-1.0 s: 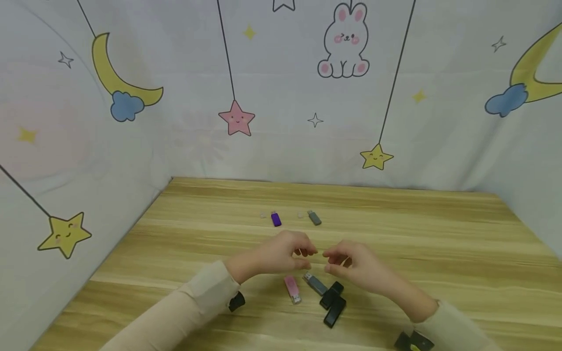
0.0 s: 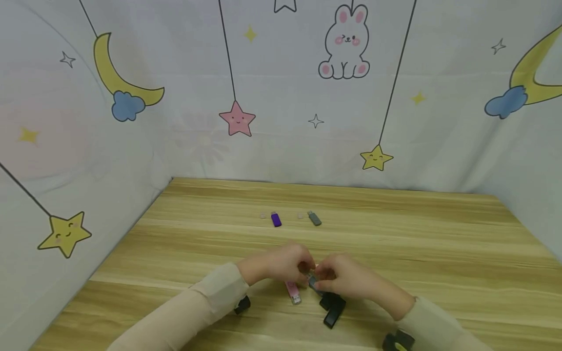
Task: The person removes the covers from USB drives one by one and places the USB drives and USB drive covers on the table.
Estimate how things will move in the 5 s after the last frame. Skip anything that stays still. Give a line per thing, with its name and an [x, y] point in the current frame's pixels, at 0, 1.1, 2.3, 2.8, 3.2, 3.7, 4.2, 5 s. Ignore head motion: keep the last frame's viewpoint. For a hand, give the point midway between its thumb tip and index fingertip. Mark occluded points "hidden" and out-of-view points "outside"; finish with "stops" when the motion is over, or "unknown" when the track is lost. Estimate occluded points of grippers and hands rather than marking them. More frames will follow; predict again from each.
gray USB drive: [314, 283] [313, 281] [319, 277] [320, 293] [319, 306] [320, 309] [323, 308] [333, 282]
clear USB cap: hidden hidden [308, 274] [310, 293] [311, 304] hidden hidden hidden
left hand: [306, 275] [302, 278] [305, 276] [307, 296] [309, 307] [310, 310] [310, 309] [308, 285]
right hand: [308, 280] [307, 283] [312, 277] [309, 294] [310, 304] [310, 308] [312, 305] [326, 280]

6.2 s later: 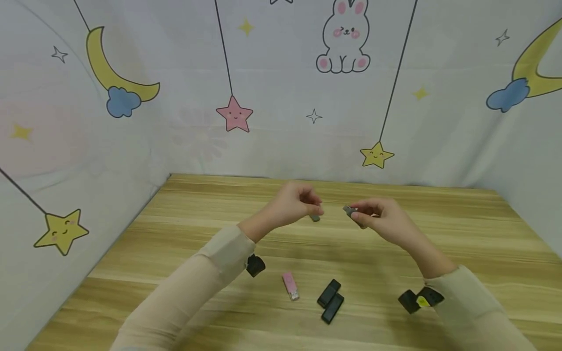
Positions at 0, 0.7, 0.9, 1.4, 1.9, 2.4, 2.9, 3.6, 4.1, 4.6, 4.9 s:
gray USB drive: [352, 213] [359, 197] [358, 195] [355, 198] [354, 204] [353, 210] [351, 213] stops
clear USB cap: hidden hidden hidden [335, 194] hidden hidden hidden [338, 212] stops
left hand: [316, 209] [325, 194] [329, 193] [332, 194] [332, 201] [332, 207] [331, 209] [332, 211] [332, 208] [334, 195] [335, 190]
right hand: [344, 211] [349, 190] [349, 188] [346, 192] [345, 199] [345, 206] [343, 207] [343, 210] [344, 209] [345, 202] [340, 199]

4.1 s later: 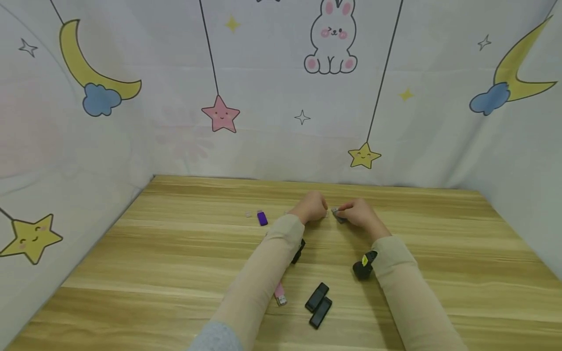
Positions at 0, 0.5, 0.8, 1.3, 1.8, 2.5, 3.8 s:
left hand: [321, 210] [323, 197] [323, 192] [306, 218] [285, 256] [269, 286] [271, 297]
right hand: [332, 211] [333, 203] [328, 200] [319, 213] [302, 235] [281, 267] [271, 286]

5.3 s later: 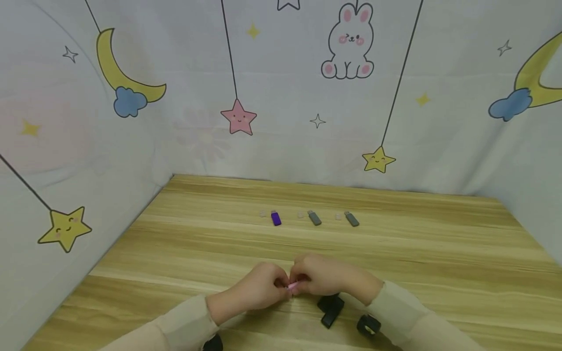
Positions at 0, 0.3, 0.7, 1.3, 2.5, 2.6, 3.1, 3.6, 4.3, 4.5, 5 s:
pink USB drive: [294, 286] [297, 279] [302, 289] [307, 291] [301, 249] [299, 245] [288, 237] [287, 233] [288, 244] [286, 246] [282, 248]
clear USB cap: hidden hidden hidden [296, 292] [279, 252] [278, 249] [270, 240] [270, 239] [269, 237] [269, 239] hidden
left hand: [286, 291] [289, 283] [295, 289] [294, 292] [276, 256] [274, 253] [266, 241] [265, 234] [263, 238] [263, 241] [264, 245]
right hand: [288, 288] [287, 281] [292, 290] [296, 291] [292, 249] [290, 245] [280, 237] [281, 232] [281, 241] [279, 243] [277, 245]

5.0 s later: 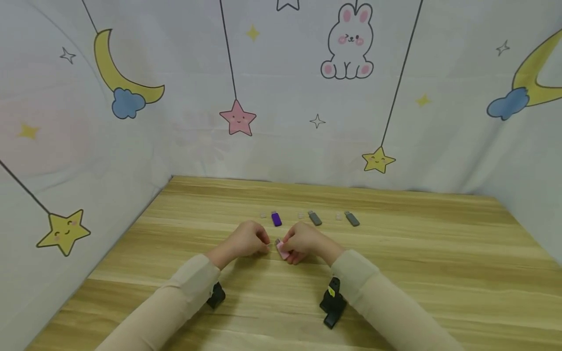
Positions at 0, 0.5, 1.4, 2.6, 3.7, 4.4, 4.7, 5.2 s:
black USB drive: [335, 311] [335, 311] [335, 311] [335, 311] [335, 311] [337, 315] [337, 321] [337, 326]
left hand: [265, 246] [264, 248] [265, 248] [295, 251] [320, 309] [323, 325] [321, 327] [319, 330]
right hand: [277, 247] [276, 250] [276, 248] [306, 246] [328, 297] [330, 313] [331, 321] [330, 326]

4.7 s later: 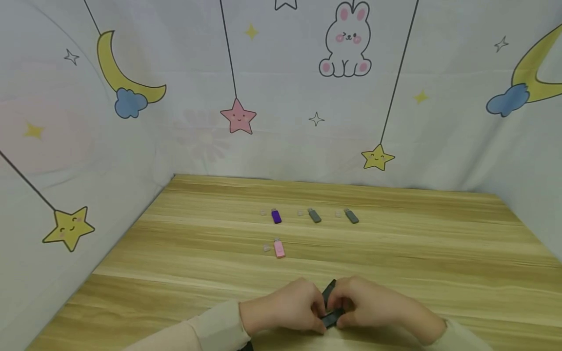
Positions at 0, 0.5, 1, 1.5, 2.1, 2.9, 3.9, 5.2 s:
black USB drive: [335, 316] [334, 321] [330, 321] [326, 311] [323, 308] [323, 310] [324, 308] [327, 298]
black USB cap: [326, 323] [323, 324] [321, 321] [318, 311] [316, 307] [316, 309] [316, 307] [311, 295]
left hand: [319, 322] [317, 324] [315, 321] [313, 312] [314, 311] [313, 311] [313, 311] [307, 297]
right hand: [328, 316] [327, 321] [325, 319] [319, 311] [315, 310] [313, 309] [313, 309] [317, 296]

